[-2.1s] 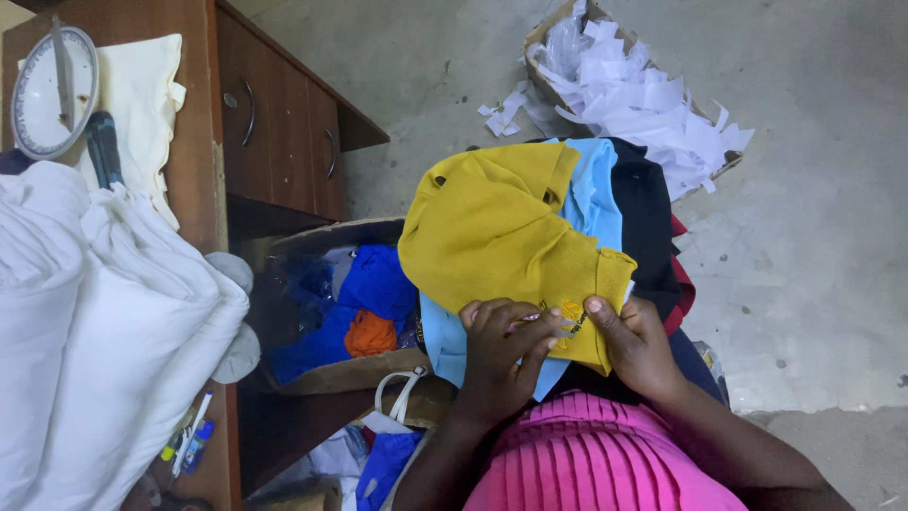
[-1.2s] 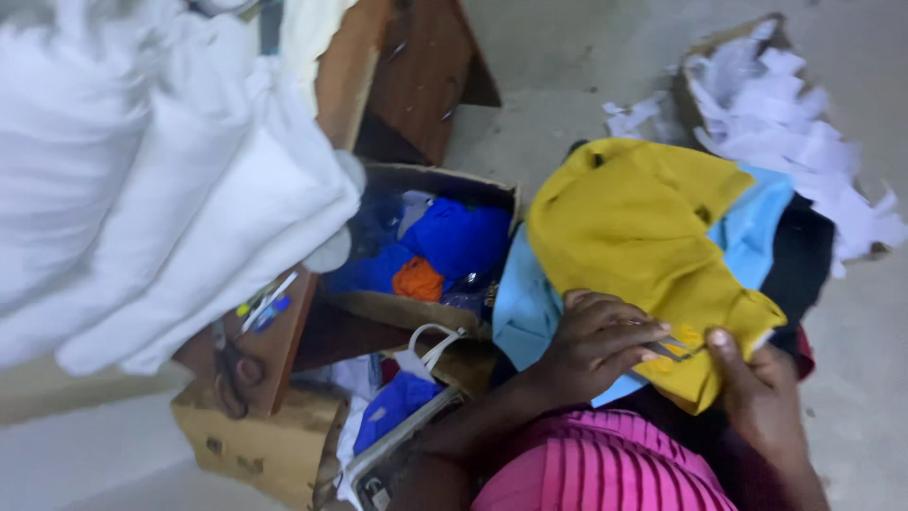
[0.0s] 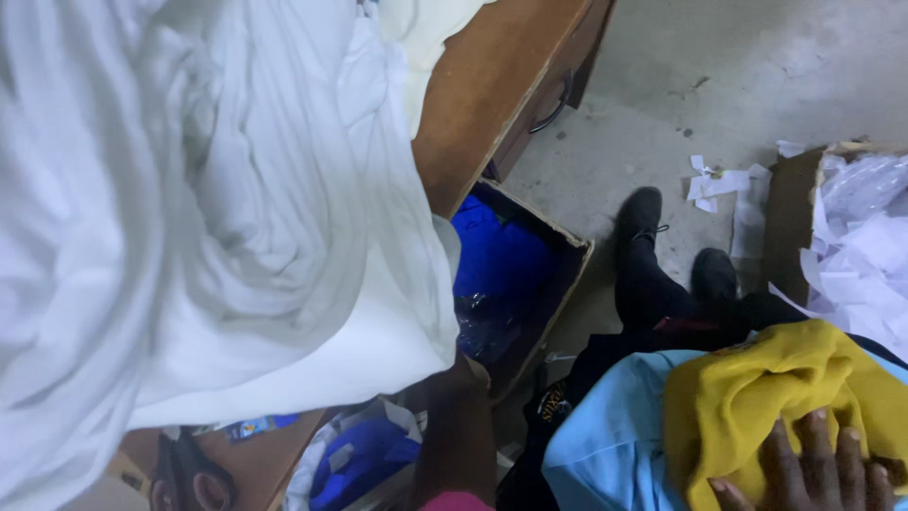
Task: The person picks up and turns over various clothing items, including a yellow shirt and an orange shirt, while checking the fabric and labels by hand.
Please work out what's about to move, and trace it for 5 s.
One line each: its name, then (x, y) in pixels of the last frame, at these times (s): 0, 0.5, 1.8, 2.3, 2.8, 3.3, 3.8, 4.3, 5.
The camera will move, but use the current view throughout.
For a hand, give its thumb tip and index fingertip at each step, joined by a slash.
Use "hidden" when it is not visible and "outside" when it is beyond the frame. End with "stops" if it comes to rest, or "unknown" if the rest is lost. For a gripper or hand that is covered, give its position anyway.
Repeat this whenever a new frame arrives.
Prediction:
mustard yellow shirt: (780, 397) (732, 358) (565, 213) stops
bright orange shirt with logo: (451, 340) (450, 324) (688, 494) (718, 414) (644, 380) (622, 353) (627, 347) (652, 347) (665, 347)
small thread snips: hidden hidden (407, 388) (563, 372) (508, 363) (555, 351) (571, 368) (580, 375) (581, 373)
left hand: (474, 289)/(486, 290) (441, 325)/(440, 316) (445, 354)/(461, 348) (567, 347)/(571, 316) (504, 354)/(515, 318) (575, 361)/(574, 335) (583, 392)/(564, 337) (580, 382)/(579, 349) (577, 381)/(580, 346)
right hand: (712, 472)/(779, 416) (672, 428)/(708, 369) (745, 373)/(714, 385) (666, 312)/(674, 293) (659, 333)/(661, 310) (603, 377)/(594, 362) (598, 383)/(602, 378) (614, 386)/(604, 382) (630, 375)/(621, 375)

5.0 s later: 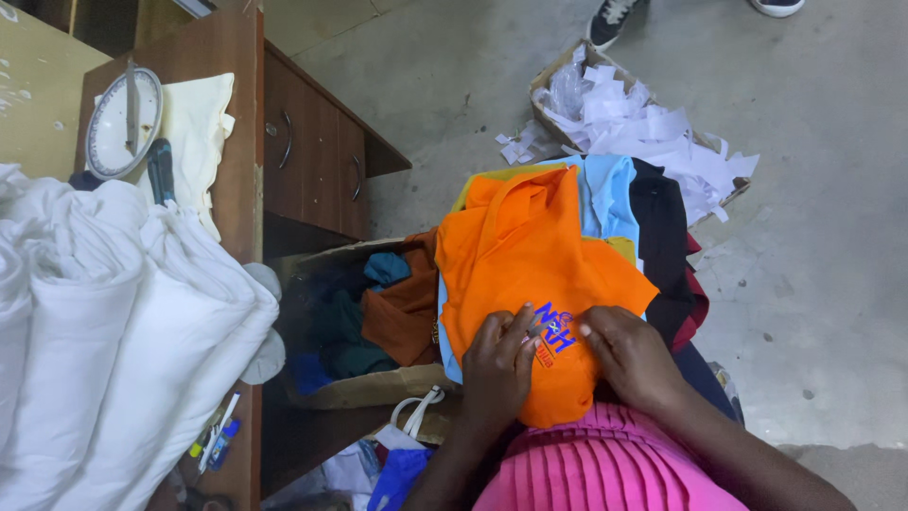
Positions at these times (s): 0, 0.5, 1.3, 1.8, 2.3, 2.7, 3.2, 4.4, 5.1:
small thread snips: (533, 332) (542, 337) (534, 339) (537, 338) (543, 340) (544, 341) (535, 335) (516, 360) (527, 362)
left hand: (531, 341)/(528, 306) (536, 343)/(534, 309) (526, 355)/(533, 330) (526, 353)/(537, 330) (536, 354)/(541, 329) (532, 358)/(542, 334) (530, 348)/(533, 317) (520, 371)/(517, 339) (527, 381)/(526, 346)
right hand: (581, 328)/(577, 329) (571, 348)/(573, 354) (579, 354)/(591, 375) (579, 359)/(594, 378) (584, 356)/(598, 378) (585, 356)/(599, 377) (596, 343)/(618, 370) (580, 350)/(584, 348) (570, 360)/(573, 372)

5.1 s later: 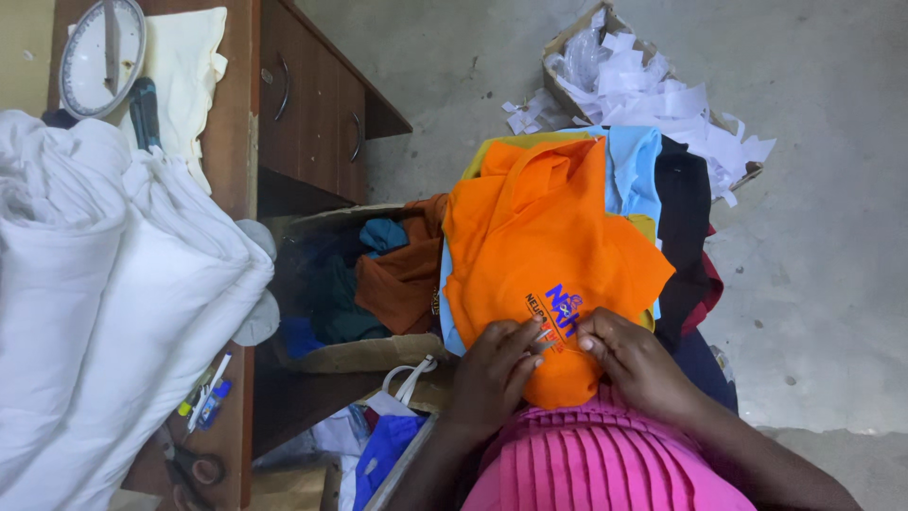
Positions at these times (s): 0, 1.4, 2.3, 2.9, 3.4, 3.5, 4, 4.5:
small thread snips: (539, 338) (550, 356) (538, 345) (545, 341) (540, 342) (540, 339) (490, 311) (496, 318)
left hand: (537, 357)/(540, 321) (545, 374)/(548, 343) (531, 364)/(533, 330) (537, 367)/(544, 334) (552, 354)/(546, 322) (552, 351)/(546, 318) (511, 308)/(499, 278) (517, 317)/(501, 282)
right hand: (584, 338)/(585, 350) (586, 346)/(586, 361) (577, 357)/(572, 348) (577, 345)/(575, 356) (746, 202)/(819, 158) (754, 207)/(852, 161) (602, 364)/(613, 392) (607, 329)/(598, 325)

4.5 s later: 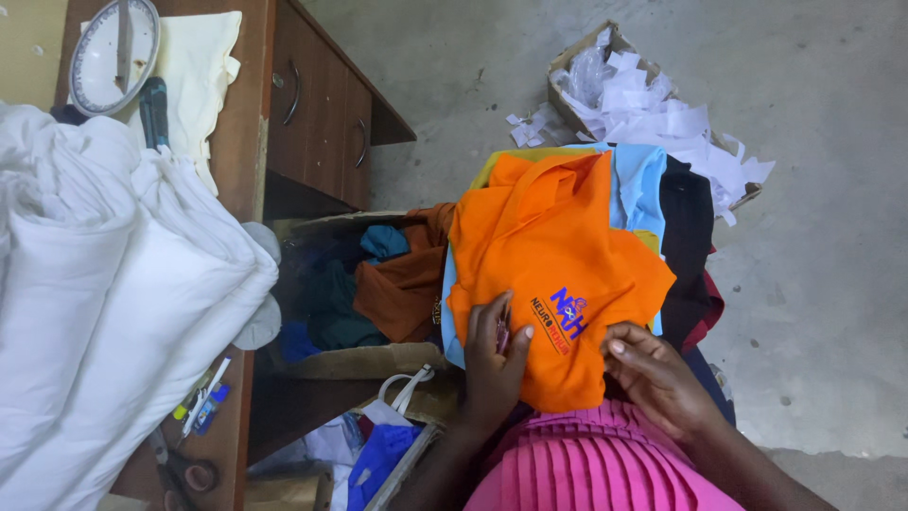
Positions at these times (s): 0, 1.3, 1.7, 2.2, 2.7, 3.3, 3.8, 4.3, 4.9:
small thread snips: (504, 329) (505, 322) (545, 388) (514, 321) (543, 334) (549, 335) (542, 327) (550, 337) (552, 333)
left hand: (525, 329)/(510, 294) (527, 312)/(534, 307) (566, 410)/(607, 394) (540, 318)/(512, 278) (550, 347)/(536, 317) (555, 346)/(541, 321) (549, 340)/(533, 316) (560, 345)/(545, 319) (560, 341)/(544, 316)
right hand: (613, 344)/(604, 339) (628, 338)/(626, 319) (590, 334)/(580, 321) (565, 342)/(558, 313) (589, 338)/(584, 307) stops

